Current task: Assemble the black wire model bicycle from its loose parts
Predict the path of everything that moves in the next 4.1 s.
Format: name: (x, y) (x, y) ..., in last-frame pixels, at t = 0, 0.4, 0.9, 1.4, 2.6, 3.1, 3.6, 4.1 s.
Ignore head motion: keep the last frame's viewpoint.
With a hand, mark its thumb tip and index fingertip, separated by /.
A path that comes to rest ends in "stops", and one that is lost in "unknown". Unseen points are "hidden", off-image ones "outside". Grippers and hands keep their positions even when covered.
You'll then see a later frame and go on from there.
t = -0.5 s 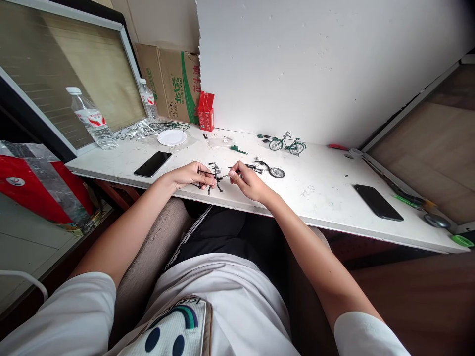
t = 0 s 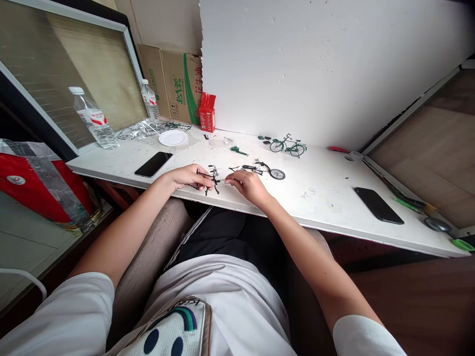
black model bicycle frame: (210, 179) (212, 179) (213, 180) (212, 178) (216, 177) (217, 177) (217, 174) (205, 160)
left hand: (214, 186)/(213, 186) (218, 187)/(216, 187) (219, 189)/(217, 188) (218, 186)/(216, 186) (224, 185)/(220, 183) (227, 185)/(222, 184) (227, 181)/(223, 178) (216, 164)/(209, 161)
right hand: (227, 180)/(225, 183) (230, 178)/(228, 183) (231, 180)/(229, 184) (230, 180)/(225, 180) (239, 173)/(243, 167) (241, 172)/(242, 171) (250, 164)/(246, 160) (275, 171)/(284, 170)

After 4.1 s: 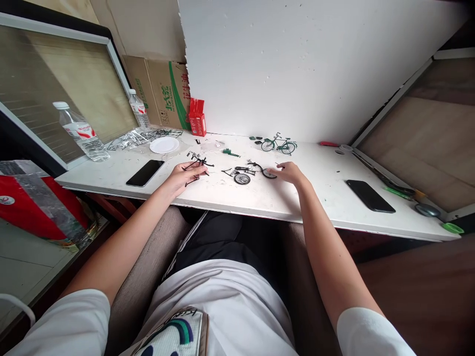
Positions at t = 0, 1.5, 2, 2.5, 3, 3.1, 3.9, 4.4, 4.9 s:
black model bicycle frame: (196, 165) (206, 173) stops
black spoked model wheel: (269, 173) (273, 168) (239, 167) (223, 175) stops
left hand: (207, 169)/(201, 166) (217, 178)/(211, 174) (215, 176)/(211, 174) (216, 177)/(211, 172) (216, 178)/(213, 174) (216, 178)/(213, 174) (215, 177)/(209, 173) stops
right hand: (268, 170)/(276, 169) (272, 165)/(277, 175) (245, 158)/(243, 169) (230, 167)/(229, 177) (228, 167)/(225, 178) (228, 167)/(226, 179) (273, 168)/(273, 171) (261, 173)/(258, 174) (261, 173)/(255, 170)

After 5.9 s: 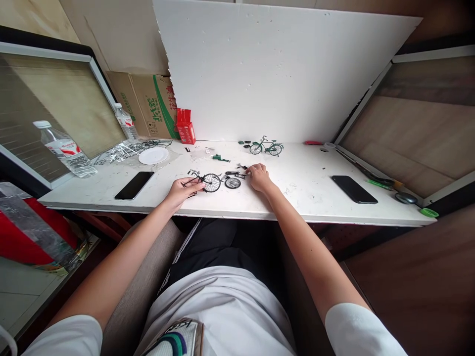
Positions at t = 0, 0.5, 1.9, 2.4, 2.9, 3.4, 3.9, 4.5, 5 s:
right hand: (252, 174)/(247, 172) (250, 172)/(248, 173) (252, 174)/(248, 177) (250, 174)/(247, 171) (250, 174)/(247, 175) (254, 174)/(252, 176) (228, 171)/(230, 177) (210, 189)/(214, 194) (212, 191)/(214, 194)

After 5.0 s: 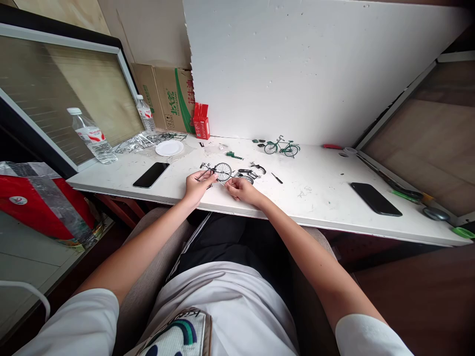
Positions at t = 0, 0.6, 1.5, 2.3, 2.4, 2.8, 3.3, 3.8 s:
right hand: (225, 187)/(227, 191) (227, 186)/(228, 188) (228, 174)/(231, 183) (230, 175)/(231, 182) (230, 176)/(230, 183) (229, 176)/(230, 183) (247, 167)/(245, 169) (265, 178)/(256, 173)

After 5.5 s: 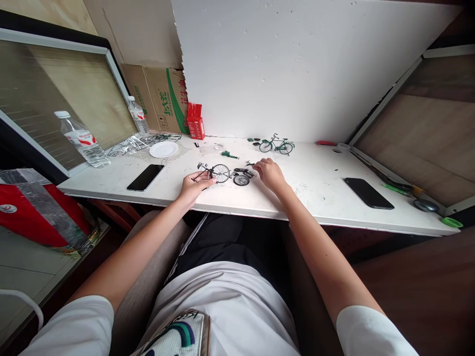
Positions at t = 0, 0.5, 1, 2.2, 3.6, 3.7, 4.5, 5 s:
right hand: (254, 167)/(252, 170) (227, 173)/(225, 176) (226, 174)/(225, 176) (226, 175)/(226, 177) (225, 176)/(226, 179) (225, 176)/(228, 181) stops

